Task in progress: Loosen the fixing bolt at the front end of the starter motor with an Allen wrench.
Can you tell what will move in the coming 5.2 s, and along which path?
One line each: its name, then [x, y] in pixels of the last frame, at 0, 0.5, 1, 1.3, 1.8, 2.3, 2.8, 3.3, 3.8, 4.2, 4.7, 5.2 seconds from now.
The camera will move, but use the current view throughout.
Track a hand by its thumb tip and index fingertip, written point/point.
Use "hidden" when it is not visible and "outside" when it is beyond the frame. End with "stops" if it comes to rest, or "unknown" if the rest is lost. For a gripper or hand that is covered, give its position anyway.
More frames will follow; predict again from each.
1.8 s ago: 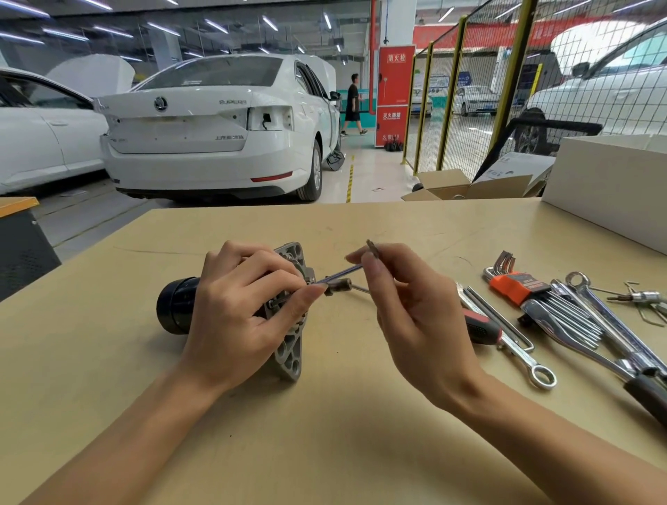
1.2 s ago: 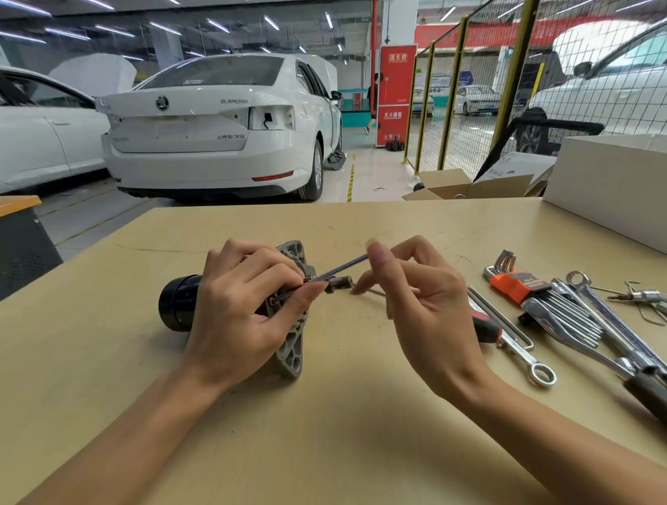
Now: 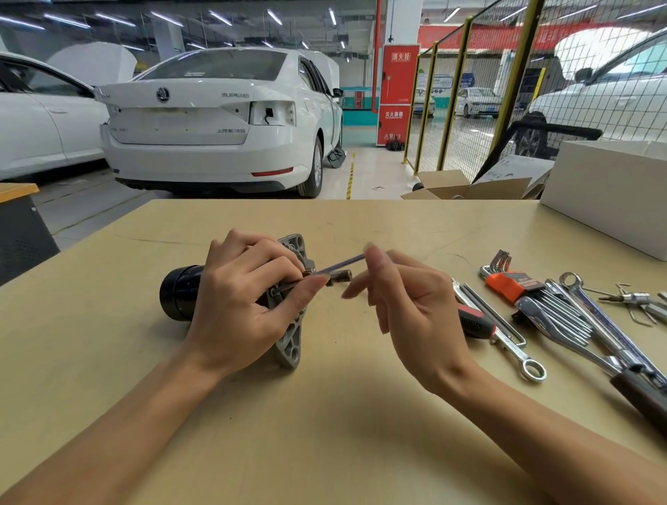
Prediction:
silver L-shaped Allen wrench: [336, 267] [339, 274] [341, 264] [342, 274] [340, 266] [340, 269] [338, 280] [341, 269] stops
right hand: [375, 248]/[344, 296] [361, 258]/[342, 265] [369, 245]/[342, 295] [373, 254]/[341, 286] [363, 263]/[343, 296] [368, 255]/[339, 277] [369, 268]/[336, 275] [380, 248]/[350, 301] [373, 252]/[352, 278] [377, 261]/[352, 304] [365, 241]/[347, 275] [360, 255]/[341, 261]

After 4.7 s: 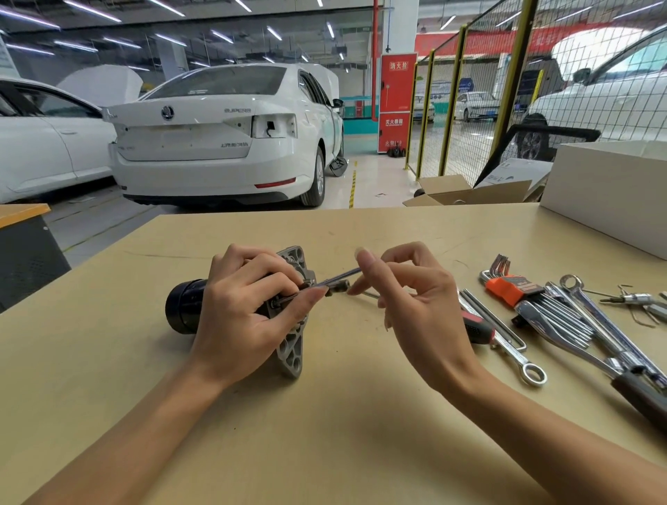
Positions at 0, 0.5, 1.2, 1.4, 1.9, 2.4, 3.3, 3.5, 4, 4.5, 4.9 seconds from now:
right hand: [359, 251]/[343, 284] [355, 265]/[338, 272] [367, 245]/[349, 300] [370, 246]/[349, 285] [355, 269]/[346, 273] [374, 252]/[352, 304] [358, 267]/[350, 285] [372, 258]/[355, 312] [369, 250]/[342, 288] [361, 264]/[346, 266] [364, 259]/[345, 301]

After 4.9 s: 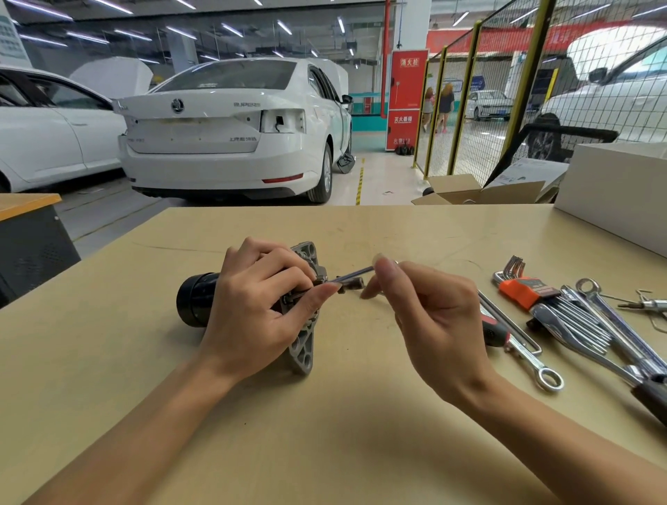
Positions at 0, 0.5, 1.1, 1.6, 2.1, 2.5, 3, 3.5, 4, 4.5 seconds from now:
right hand: [382, 257]/[361, 299] [382, 248]/[364, 300] [383, 255]/[374, 284] [385, 261]/[363, 300] [398, 246]/[362, 299] [386, 251]/[352, 289] [383, 257]/[364, 264] [382, 262]/[358, 316] [384, 261]/[357, 294] [372, 270]/[353, 310]

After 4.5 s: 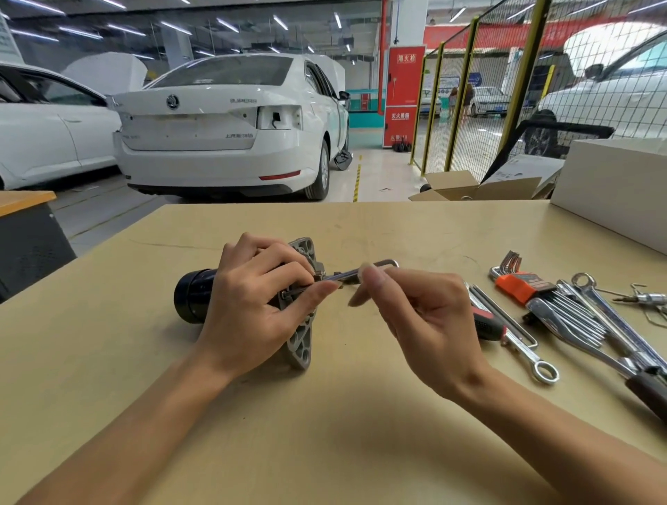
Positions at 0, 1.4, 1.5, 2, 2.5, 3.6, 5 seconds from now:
right hand: [370, 264]/[351, 304] [389, 250]/[375, 292] [391, 252]/[379, 297] [376, 257]/[378, 310] [381, 242]/[353, 293] [371, 258]/[354, 282] [381, 263]/[362, 297]

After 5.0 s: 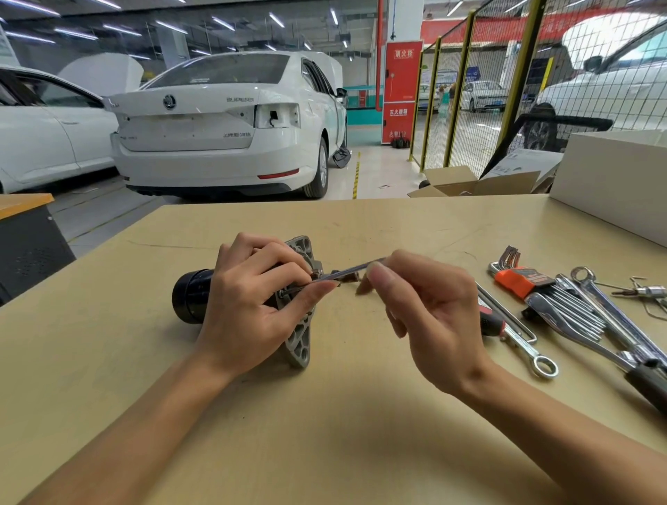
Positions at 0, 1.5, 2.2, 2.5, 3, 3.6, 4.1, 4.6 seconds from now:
right hand: [378, 261]/[360, 295] [363, 260]/[350, 271] [380, 235]/[356, 282] [380, 246]/[367, 278] [366, 262]/[350, 290] [372, 247]/[348, 283] [367, 259]/[356, 264] [375, 251]/[352, 300]

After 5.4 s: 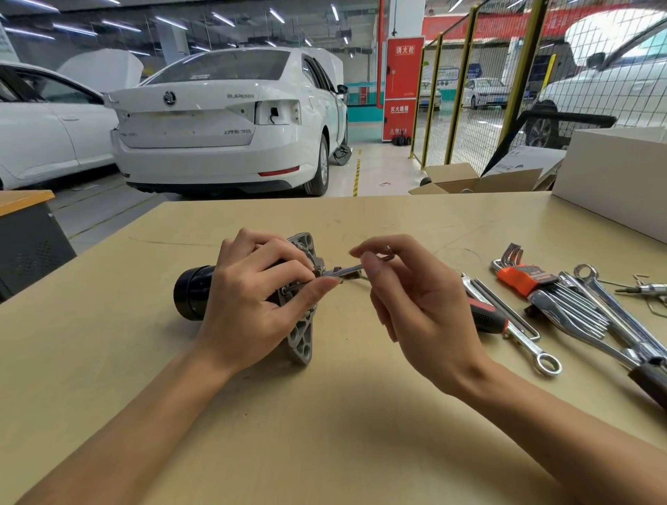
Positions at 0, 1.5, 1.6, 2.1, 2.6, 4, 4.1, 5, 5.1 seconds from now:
right hand: [368, 255]/[356, 260] [366, 262]/[357, 312] [368, 258]/[356, 312] [372, 240]/[356, 273] [366, 261]/[354, 301] [364, 257]/[356, 307] [366, 253]/[354, 306] [365, 257]/[355, 274] [365, 262]/[357, 297]

